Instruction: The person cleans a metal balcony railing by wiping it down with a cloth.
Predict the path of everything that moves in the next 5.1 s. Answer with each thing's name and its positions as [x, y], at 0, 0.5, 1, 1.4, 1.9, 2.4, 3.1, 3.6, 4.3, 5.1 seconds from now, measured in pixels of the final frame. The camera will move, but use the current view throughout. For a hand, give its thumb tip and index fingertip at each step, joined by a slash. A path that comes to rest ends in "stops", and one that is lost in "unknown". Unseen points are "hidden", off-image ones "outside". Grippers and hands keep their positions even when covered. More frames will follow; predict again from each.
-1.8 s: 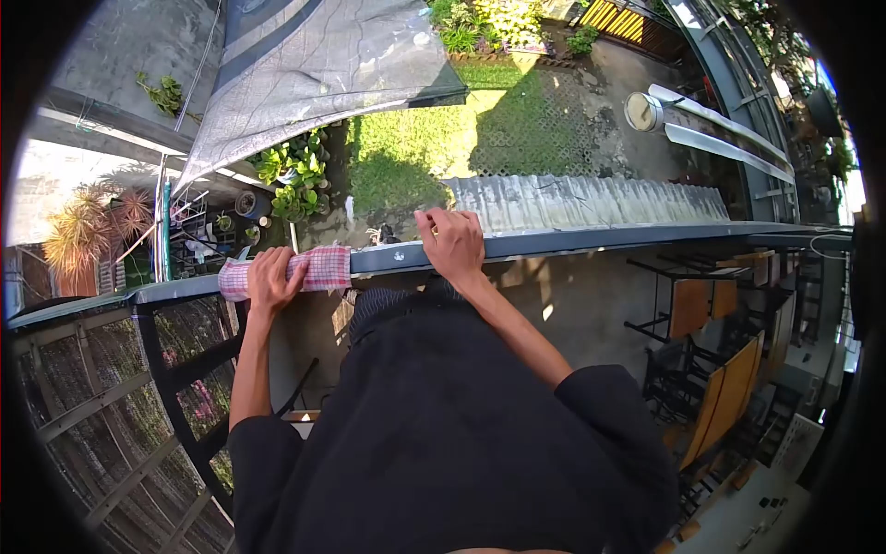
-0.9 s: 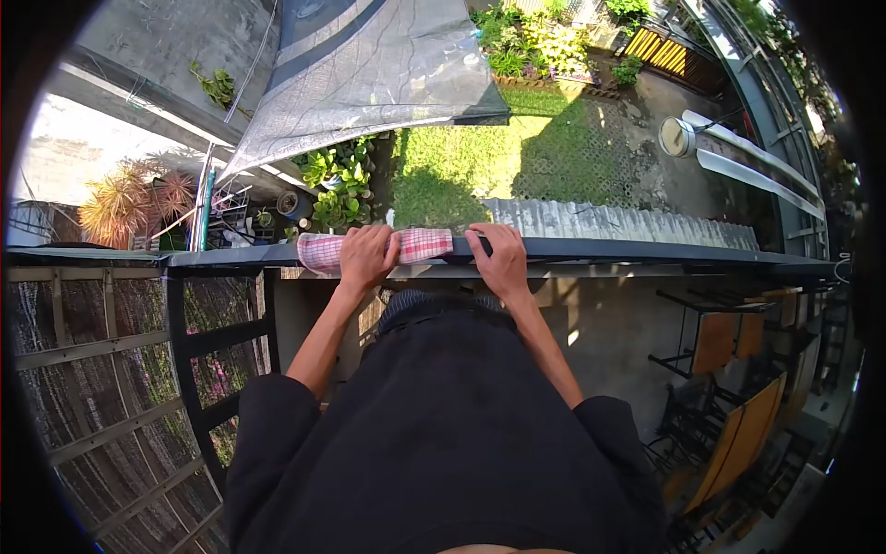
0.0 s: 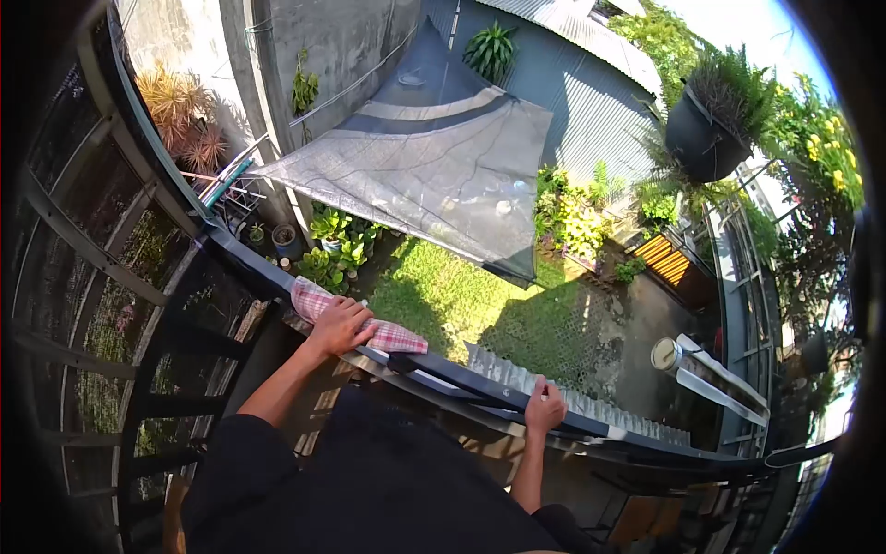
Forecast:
red and white checkered cloth: [353, 323] [250, 260] [244, 254] [291, 285] [375, 335] [253, 261] [251, 259] [294, 287] [237, 242] [386, 338]
left hand: [375, 329]/[369, 319] [261, 260]/[258, 253] [248, 250]/[242, 244] [302, 282]/[295, 276] [382, 339]/[379, 323] [257, 258]/[255, 250] [264, 255]/[259, 254] [312, 293]/[308, 288] [241, 237]/[242, 235] [391, 354]/[399, 345]
right hand: [542, 379]/[544, 388] [552, 375]/[546, 386] [554, 376]/[546, 388] [554, 376]/[546, 388] [551, 380]/[543, 392] [550, 382]/[548, 394] [554, 381]/[548, 394] [553, 381]/[548, 393] [552, 379]/[546, 393] [528, 370]/[531, 374]

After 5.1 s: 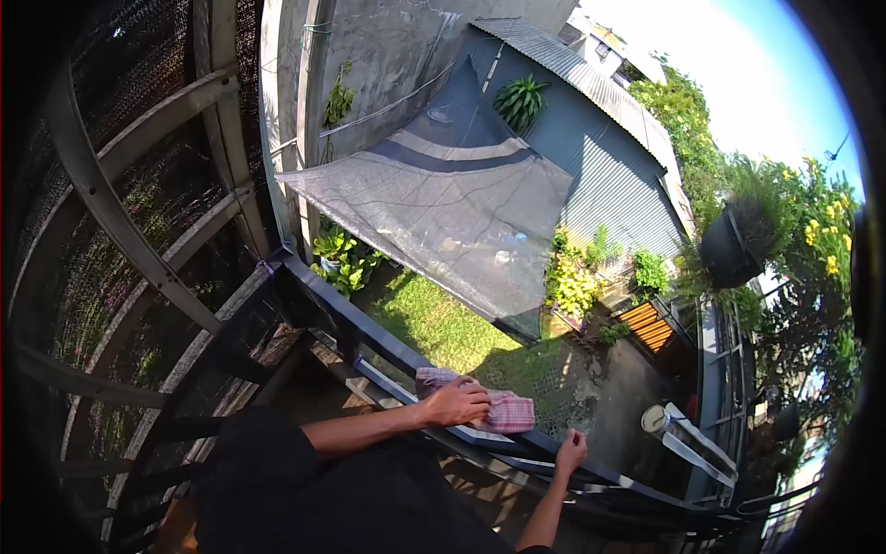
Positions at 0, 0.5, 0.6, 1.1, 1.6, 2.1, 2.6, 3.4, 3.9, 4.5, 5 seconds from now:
red and white checkered cloth: [475, 402] [461, 398] [463, 397] [457, 388] [470, 401] [477, 403] [440, 378] [486, 411] [457, 392] [494, 414] [477, 403]
left hand: [479, 416]/[487, 409] [461, 408]/[477, 394] [456, 401]/[471, 386] [448, 380]/[461, 372] [463, 373]/[461, 370] [469, 397]/[470, 378] [440, 369]/[440, 362] [506, 421]/[506, 406] [469, 393]/[470, 383] [514, 425]/[515, 409] [499, 410]/[495, 398]
right hand: [572, 431]/[572, 433] [494, 409]/[500, 404] [494, 407]/[500, 403] [486, 401]/[492, 401] [483, 397]/[487, 398] [493, 397]/[498, 398] [444, 383]/[452, 371] [562, 415]/[560, 417] [560, 412]/[555, 415] [573, 422]/[560, 422] [573, 423]/[561, 425]

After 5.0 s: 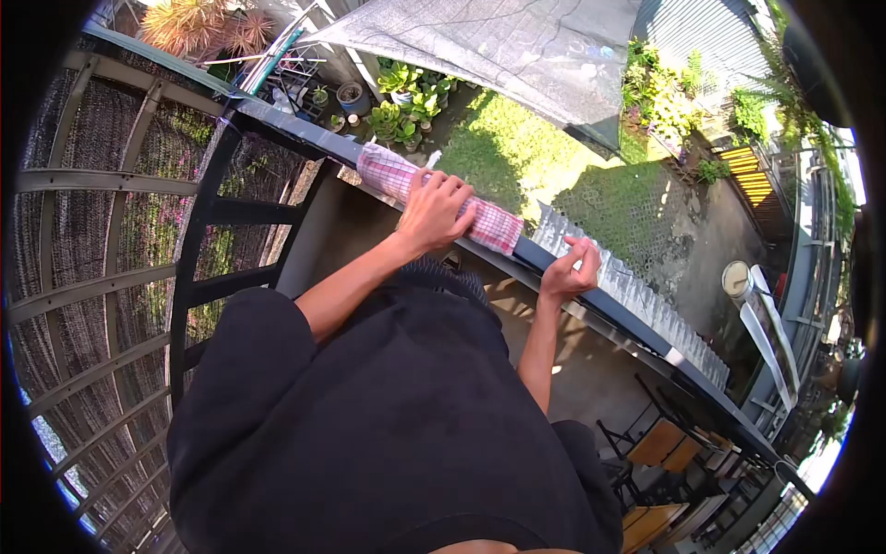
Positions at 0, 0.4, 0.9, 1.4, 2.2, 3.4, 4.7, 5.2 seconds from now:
red and white checkered cloth: [440, 198] [477, 222] [339, 148] [285, 124] [353, 157] [403, 181] [394, 177] [288, 120]
left hand: [472, 208]/[469, 191] [508, 243]/[506, 217] [354, 153]/[357, 134] [283, 115]/[280, 103] [356, 154]/[360, 144] [427, 195]/[430, 171] [402, 185]/[406, 160] [283, 113]/[283, 102]

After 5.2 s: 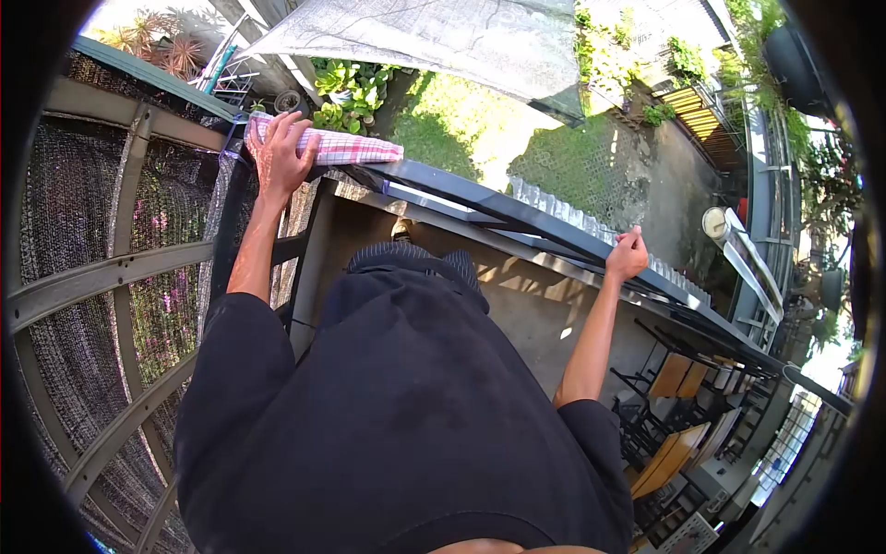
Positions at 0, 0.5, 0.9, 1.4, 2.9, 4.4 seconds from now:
red and white checkered cloth: [320, 144] [468, 193] [399, 168] [330, 144] [573, 236] [608, 255]
left hand: [313, 136]/[309, 122] [476, 195]/[472, 175] [400, 163]/[395, 146] [329, 134]/[322, 129] [581, 254]/[593, 242] [607, 267]/[632, 255]
right hand: [638, 225]/[621, 237] [638, 225]/[622, 238] [636, 224]/[621, 236] [637, 225]/[622, 237] [633, 240]/[631, 233] [673, 279]/[672, 275]

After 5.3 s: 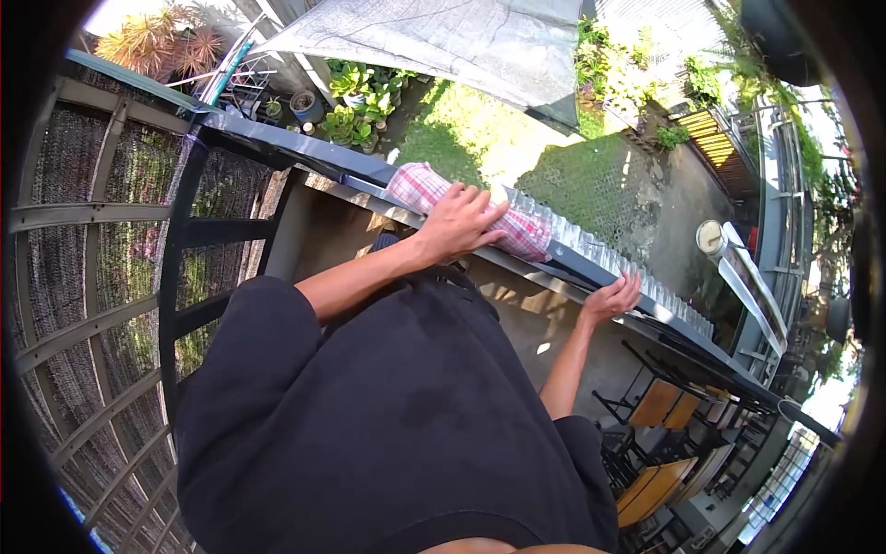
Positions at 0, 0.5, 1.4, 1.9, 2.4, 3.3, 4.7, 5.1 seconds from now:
red and white checkered cloth: [469, 212] [255, 132] [309, 146] [551, 250] [555, 252] [506, 226] [650, 309] [636, 300]
left hand: [502, 234]/[506, 203] [257, 121]/[255, 108] [307, 129]/[302, 128] [557, 243]/[545, 237] [553, 244]/[538, 233] [505, 209]/[489, 208] [647, 302]/[646, 289] [623, 278]/[631, 259]
right hand: [624, 279]/[626, 271] [568, 220]/[585, 222] [561, 220]/[564, 224] [574, 245]/[575, 238] [576, 257]/[578, 247] [524, 228]/[531, 231] [660, 320]/[667, 307] [649, 308]/[655, 294]

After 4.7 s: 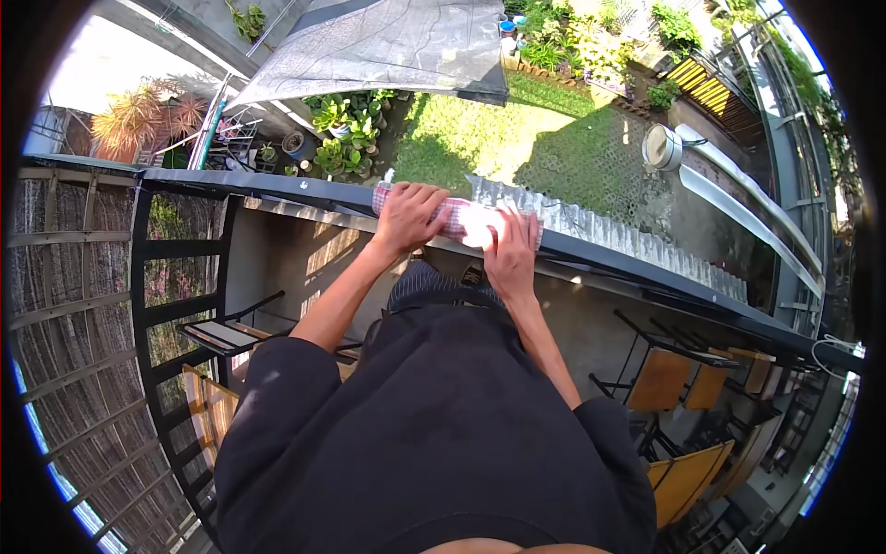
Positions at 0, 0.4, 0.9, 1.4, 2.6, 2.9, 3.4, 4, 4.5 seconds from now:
red and white checkered cloth: [458, 219] [430, 212] [385, 199] [349, 193] [573, 244] [535, 236] [588, 252] stops
left hand: [448, 210]/[443, 195] [388, 189]/[390, 164] [377, 189]/[374, 182] [350, 192]/[341, 176] [571, 248]/[562, 229] [529, 232]/[516, 218] [590, 250]/[573, 238] [594, 252]/[577, 241] [598, 253]/[582, 241]
right hand: [487, 232]/[496, 212] [469, 221]/[474, 201] [402, 208]/[416, 189] [385, 218]/[391, 185] [580, 257]/[591, 239] [545, 260]/[555, 236] [608, 264]/[615, 247] [610, 264]/[617, 248] [617, 261]/[623, 251]

